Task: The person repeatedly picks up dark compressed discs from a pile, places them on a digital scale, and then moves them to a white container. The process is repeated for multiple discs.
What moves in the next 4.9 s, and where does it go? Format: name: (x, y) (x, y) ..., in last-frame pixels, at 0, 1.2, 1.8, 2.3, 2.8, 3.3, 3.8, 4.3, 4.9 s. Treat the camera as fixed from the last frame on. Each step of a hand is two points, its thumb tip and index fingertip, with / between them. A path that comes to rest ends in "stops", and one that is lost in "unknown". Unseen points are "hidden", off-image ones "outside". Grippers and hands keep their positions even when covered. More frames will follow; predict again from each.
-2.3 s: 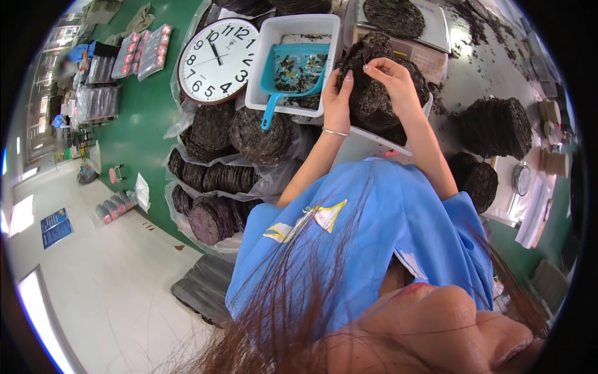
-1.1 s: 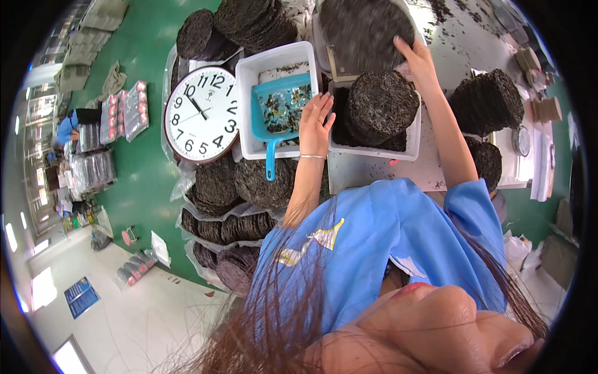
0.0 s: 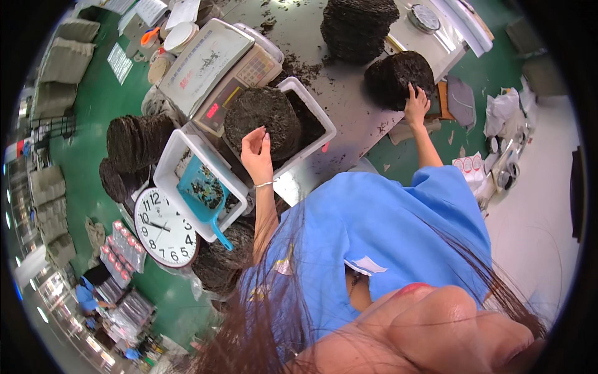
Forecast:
dark seaweed disc: hidden (193, 171) (210, 81) (208, 65) (208, 65) (208, 65) (208, 65) (208, 65) (214, 49)
dark seaweed disc: hidden hidden (259, 130) (256, 128) (190, 178) (195, 170) (196, 171) (235, 114) (185, 108)
left hand: (269, 136)/(259, 129) (199, 195)/(200, 189) (244, 133)/(228, 131) (272, 135)/(264, 126) (189, 208)/(188, 194) (193, 200)/(194, 187) (193, 198)/(198, 186) (210, 161)/(211, 145) (181, 142)/(177, 133)
right hand: (409, 96)/(411, 80) (269, 104)/(263, 101) (237, 43)/(237, 45) (278, 88)/(273, 80) (289, 134)/(277, 129) (286, 132)/(277, 126) (274, 124)/(272, 122) (267, 75)/(262, 77) (242, 53)/(221, 47)

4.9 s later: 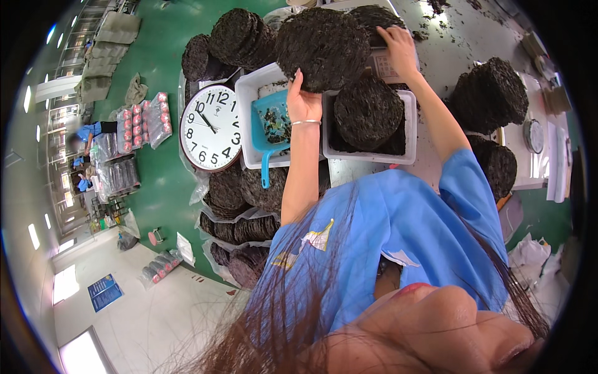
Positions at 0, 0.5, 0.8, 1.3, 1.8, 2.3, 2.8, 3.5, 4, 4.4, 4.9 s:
dark seaweed disc: (377, 23) (382, 71) (377, 96) (365, 107) (356, 96) (302, 101) (326, 46) (346, 37) stops
dark seaweed disc: (322, 49) (347, 35) (347, 35) (347, 35) (347, 35) (347, 35) (393, 20) (377, 91) (368, 103) (366, 99) (328, 90)
left hand: (298, 72)/(298, 62) (354, 76)/(361, 67) (373, 107)/(377, 101) (375, 118)/(373, 109) (348, 117)/(348, 107) (286, 117)/(288, 105) (303, 58)/(308, 51) (375, 110)/(376, 103) (367, 118)/(370, 111) (355, 115)/(362, 106) (305, 102)/(311, 91)
right hand: (392, 44)/(381, 26) (419, 107)/(403, 81) (393, 111)/(397, 89) (389, 120)/(382, 110) (390, 97)/(381, 95) (376, 62)/(377, 41) (417, 44)/(408, 25) (386, 105)/(389, 94) (379, 127)/(381, 115) (390, 96)/(387, 92) (378, 70)/(373, 59)

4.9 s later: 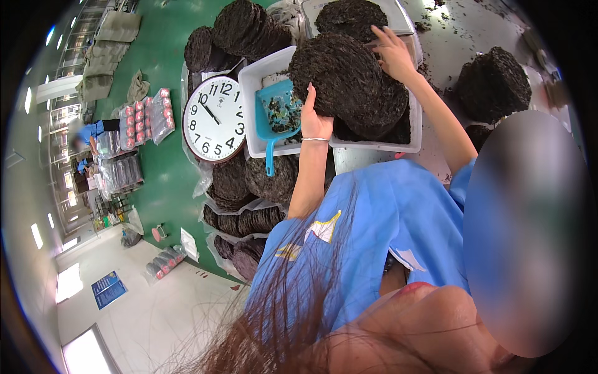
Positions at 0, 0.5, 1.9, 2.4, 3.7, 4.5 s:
dark seaweed disc: (350, 20) (470, 47) (502, 150) (502, 150) hidden hidden
dark seaweed disc: (335, 75) (346, 20) (355, 19) (535, 132) (502, 153) (502, 153)
dark seaweed disc: hidden (373, 96) (373, 96) (373, 96) (308, 75) (377, 30)
left hand: (311, 86)/(317, 76) (325, 31)/(312, 36) (381, 127)/(382, 109) (374, 121)/(376, 111) (301, 97)/(294, 88) (389, 126)/(382, 101)
right hand: (383, 59)/(378, 47) (460, 88)/(473, 81) (376, 55)/(370, 40) (501, 147)/(515, 148) (409, 84)/(410, 80) (401, 27)/(415, 24)

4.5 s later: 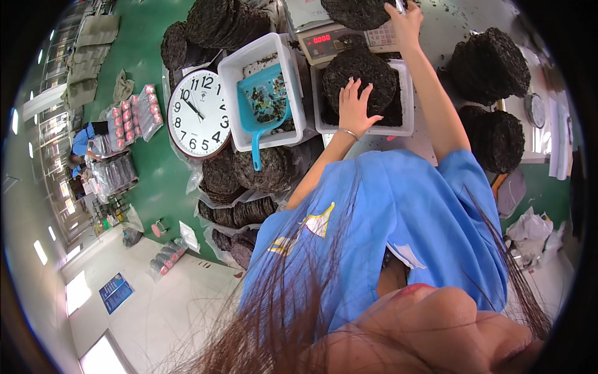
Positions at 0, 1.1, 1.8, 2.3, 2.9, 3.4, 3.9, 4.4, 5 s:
dark seaweed disc: (359, 9) (357, 7) (357, 7) (357, 7) outside (543, 110) (508, 139) stops
dark seaweed disc: (359, 82) (289, 77) (278, 78) (329, 51) (303, 16) (324, 6) (324, 6) (324, 6) (535, 111)
left hand: (377, 110)/(369, 84) (283, 88)/(280, 81) (276, 92)/(272, 84) (294, 70)/(300, 56) (283, 37)/(282, 30) (326, 53)/(303, 45) (374, 120)/(368, 92) (363, 113)/(367, 95) (359, 109)/(363, 92)
right hand: (385, 5)/(401, 2) (362, 109)/(357, 86) (385, 76)/(382, 69) (395, 34)/(385, 31) (390, 23)/(376, 4) (527, 144)/(538, 132) (490, 125)/(499, 119) (349, 45)/(339, 29) (495, 127)/(514, 127)

